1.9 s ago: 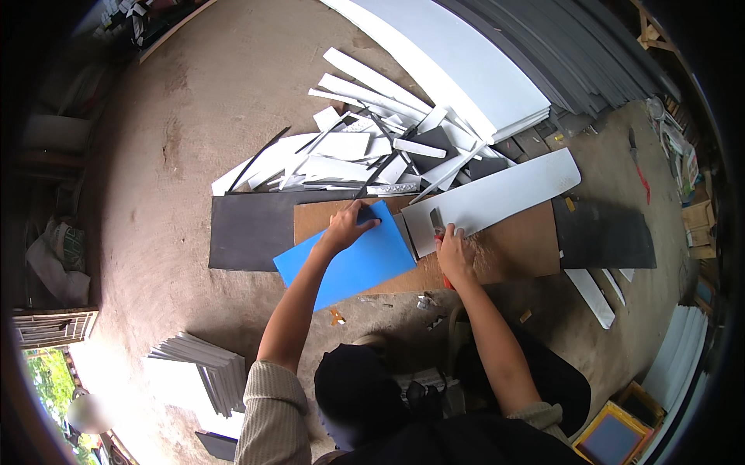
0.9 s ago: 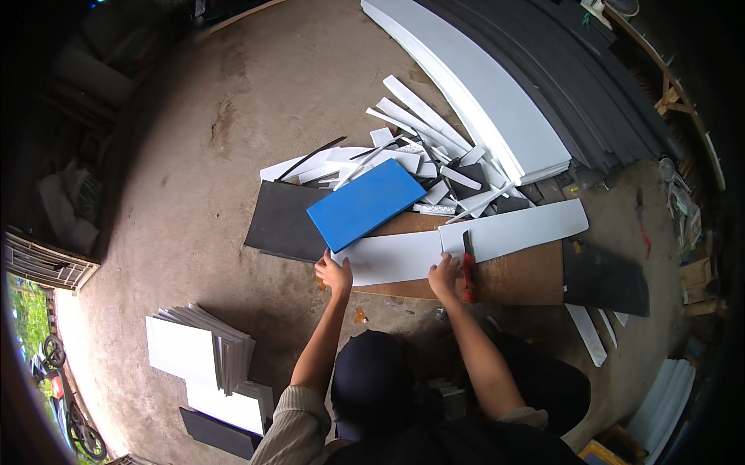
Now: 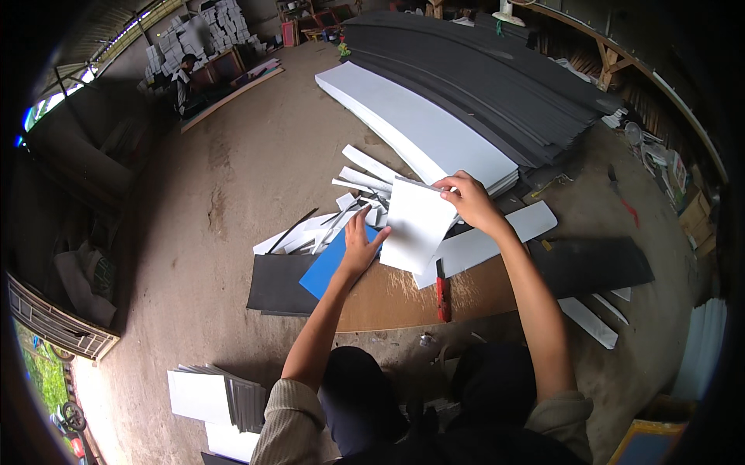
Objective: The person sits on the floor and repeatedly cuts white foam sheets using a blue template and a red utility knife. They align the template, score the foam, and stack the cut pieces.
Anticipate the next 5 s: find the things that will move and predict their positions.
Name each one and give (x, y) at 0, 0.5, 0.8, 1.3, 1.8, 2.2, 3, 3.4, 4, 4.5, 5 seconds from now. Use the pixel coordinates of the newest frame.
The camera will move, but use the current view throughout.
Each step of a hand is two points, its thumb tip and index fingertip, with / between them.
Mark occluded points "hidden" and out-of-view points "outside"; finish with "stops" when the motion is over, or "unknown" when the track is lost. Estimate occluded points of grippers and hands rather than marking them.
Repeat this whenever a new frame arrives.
blue rectangular template: (327, 266) (327, 266) (327, 266) (327, 266) (327, 266) (327, 266) (327, 266) (327, 266) (327, 266) (327, 266) (314, 244)
red utility knife: (442, 294) (442, 294) (442, 294) (442, 294) (442, 294) (442, 294) (442, 294) (441, 293) (473, 272) (404, 287) (413, 278)
white foam rectangle: (416, 226) (400, 209) (352, 217) (213, 312) (227, 458) (238, 449) (247, 441) stops
long white foam sheet: (487, 244) (487, 244) (487, 244) (487, 244) (487, 244) (487, 244) (487, 244) (487, 244) (459, 251) (395, 278) (397, 264)
left hand: (387, 233)/(369, 214) (375, 201)/(371, 200) (337, 221)/(326, 224) (253, 348)/(233, 345) (275, 459)/outside (283, 459)/(272, 462) (328, 333)/(322, 325) (391, 295)/(387, 284) (409, 277)/(406, 280) (321, 306)/(313, 308) (290, 278)/(283, 282)
right hand: (443, 195)/(439, 188) (442, 218)/(442, 213) (396, 243)/(396, 233) (267, 313)/(263, 303) (257, 435)/(252, 431) (269, 430)/(261, 426) (387, 266)/(383, 260) (440, 298)/(448, 283) (472, 264)/(481, 258) (398, 280)/(402, 273) (414, 271)/(418, 262)

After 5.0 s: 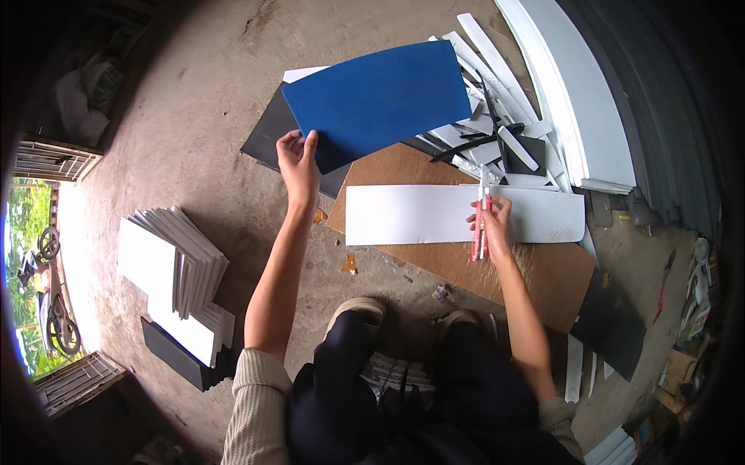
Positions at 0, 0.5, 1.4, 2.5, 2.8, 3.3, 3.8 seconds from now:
blue rectangular template: (378, 102) (413, 202) (420, 208) (422, 207) (423, 207) (416, 210) (415, 210)
red utility knife: (480, 221) (520, 208) (523, 221) (523, 221) (523, 221) (524, 208) (515, 206)
left hand: (314, 134)/(302, 135) (352, 220)/(338, 213) (353, 221)/(349, 202) (361, 225)/(352, 193) (354, 226)/(348, 218) (355, 215)/(347, 189) (463, 251)/(465, 198)
right hand: (482, 209)/(491, 199) (526, 216)/(536, 203) (484, 218)/(496, 203) (486, 220)/(496, 205) (482, 219)/(493, 204) (510, 214)/(524, 203) (502, 217)/(508, 207)

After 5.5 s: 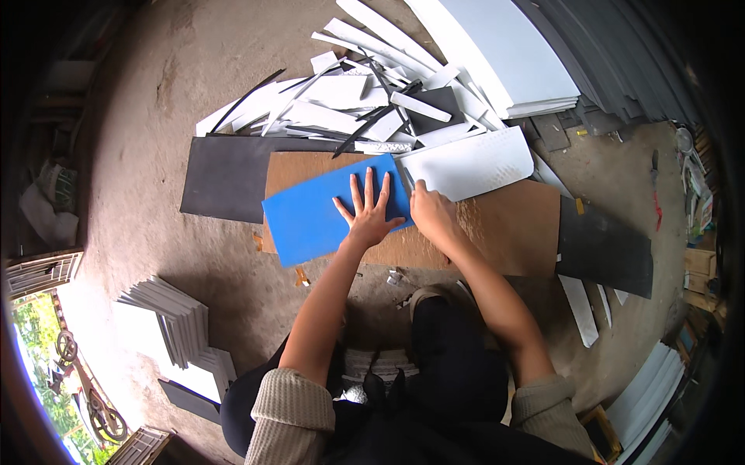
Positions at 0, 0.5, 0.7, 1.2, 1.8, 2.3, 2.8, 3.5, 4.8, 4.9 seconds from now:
blue rectangular template: (334, 210) (334, 210) (334, 210) (331, 210) (263, 198) stops
red utility knife: (411, 186) (428, 244) (430, 226) (437, 176) (423, 168) (398, 176) (398, 175) (414, 208) hidden hidden
white foam rectangle: hidden hidden hidden hidden (337, 215) (337, 215) (337, 215) (337, 215) (128, 275) (128, 285)
left hand: (403, 224)/(387, 177) (402, 224)/(386, 177) (404, 221)/(387, 174) (411, 207)/(382, 173) (337, 191)/(313, 161) (399, 232)/(377, 170) (402, 231)/(380, 170) (397, 227)/(382, 164) (64, 316)/(97, 294) (68, 320)/(102, 301)
right hand: (412, 195)/(419, 193) (405, 200)/(410, 201) (418, 228)/(423, 225) (438, 184)/(444, 183) (423, 175)/(428, 173) (398, 189)/(405, 183) (400, 187)/(407, 186) (416, 219)/(423, 217) (125, 293)/(137, 249) (127, 314)/(135, 260)

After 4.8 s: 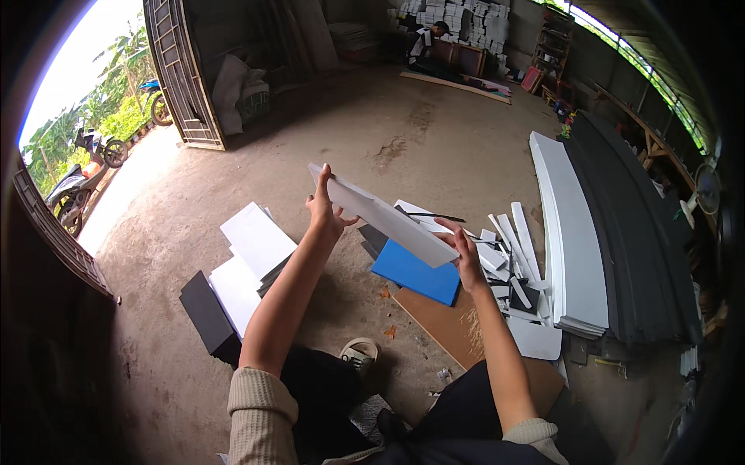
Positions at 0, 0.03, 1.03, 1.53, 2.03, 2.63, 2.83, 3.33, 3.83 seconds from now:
red utility knife: hidden hidden (500, 338) (500, 338) (500, 338) (500, 338) (500, 338) (499, 338) (534, 349)
white foam rectangle: (384, 217) (376, 219) (307, 211) (235, 300) (239, 294) (244, 301) stops
left hand: (328, 167)/(315, 190) (321, 170)/(310, 195) (304, 266)/(280, 235) (231, 328)/(225, 323) (257, 323)/(236, 310) (360, 303)/(367, 289) (391, 316)/(397, 303) (450, 326)/(455, 320) (496, 337)/(486, 330)
right hand: (460, 230)/(438, 223) (453, 233)/(430, 223) (352, 258)/(350, 251) (266, 313)/(268, 312) (284, 316)/(278, 304) (529, 282)/(526, 277) (517, 332)/(520, 327) (493, 353)/(505, 341) (528, 361)/(537, 357)

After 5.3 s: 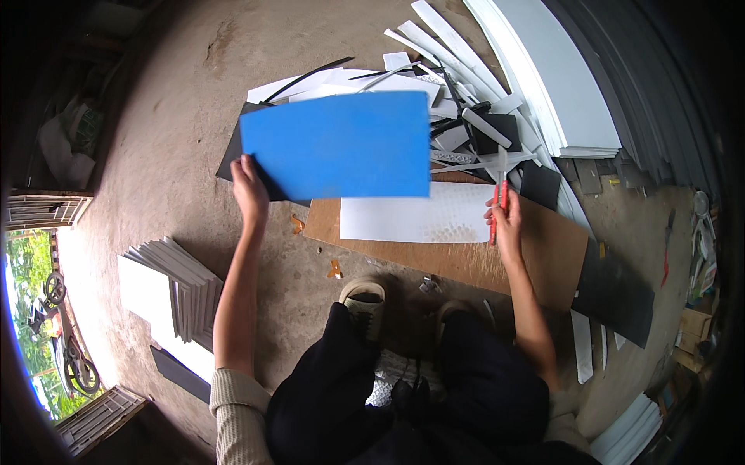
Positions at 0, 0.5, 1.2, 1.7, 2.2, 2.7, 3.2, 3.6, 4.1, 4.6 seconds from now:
blue rectangular template: (338, 145) (416, 203) (412, 205) stops
red utility knife: (499, 203) (515, 214) (520, 229) (520, 229) (520, 229) (520, 229) (518, 214) (520, 204) (483, 203) (490, 247)
left hand: (245, 157)/(249, 165) (348, 199)/(342, 197) (352, 218)/(347, 194) (351, 220)/(345, 198) (349, 220)/(343, 187) (339, 218)/(331, 217) (366, 209)/(351, 182) (452, 248)/(464, 185) (454, 243)/(463, 188) (460, 241)/(468, 190)
right hand: (493, 206)/(496, 191) (516, 231)/(527, 213) (477, 212)/(492, 193) (476, 212)/(490, 193) (477, 212)/(485, 193) (473, 216)/(480, 207) (515, 220)/(528, 206) (508, 213)/(519, 203) (476, 214)/(481, 209) (477, 213)/(478, 213)

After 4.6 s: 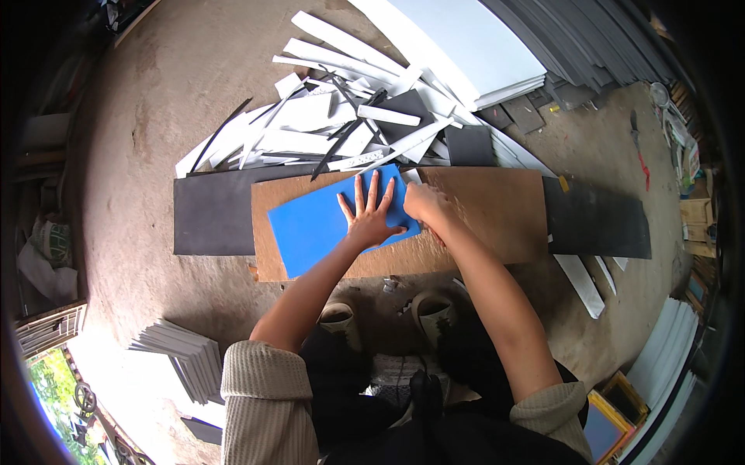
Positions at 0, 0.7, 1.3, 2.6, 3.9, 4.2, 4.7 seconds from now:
red utility knife: (432, 230) (432, 228) (432, 225) (438, 208) (409, 187) (406, 185) hidden
small white foam offcut: hidden hidden hidden (420, 195) (428, 176) stops
right hand: (409, 201)/(413, 200) (432, 248)/(434, 246) (411, 193)/(414, 201) (423, 193)/(436, 184) (410, 200)/(416, 196) (407, 201)/(410, 197) (410, 212)/(413, 208)

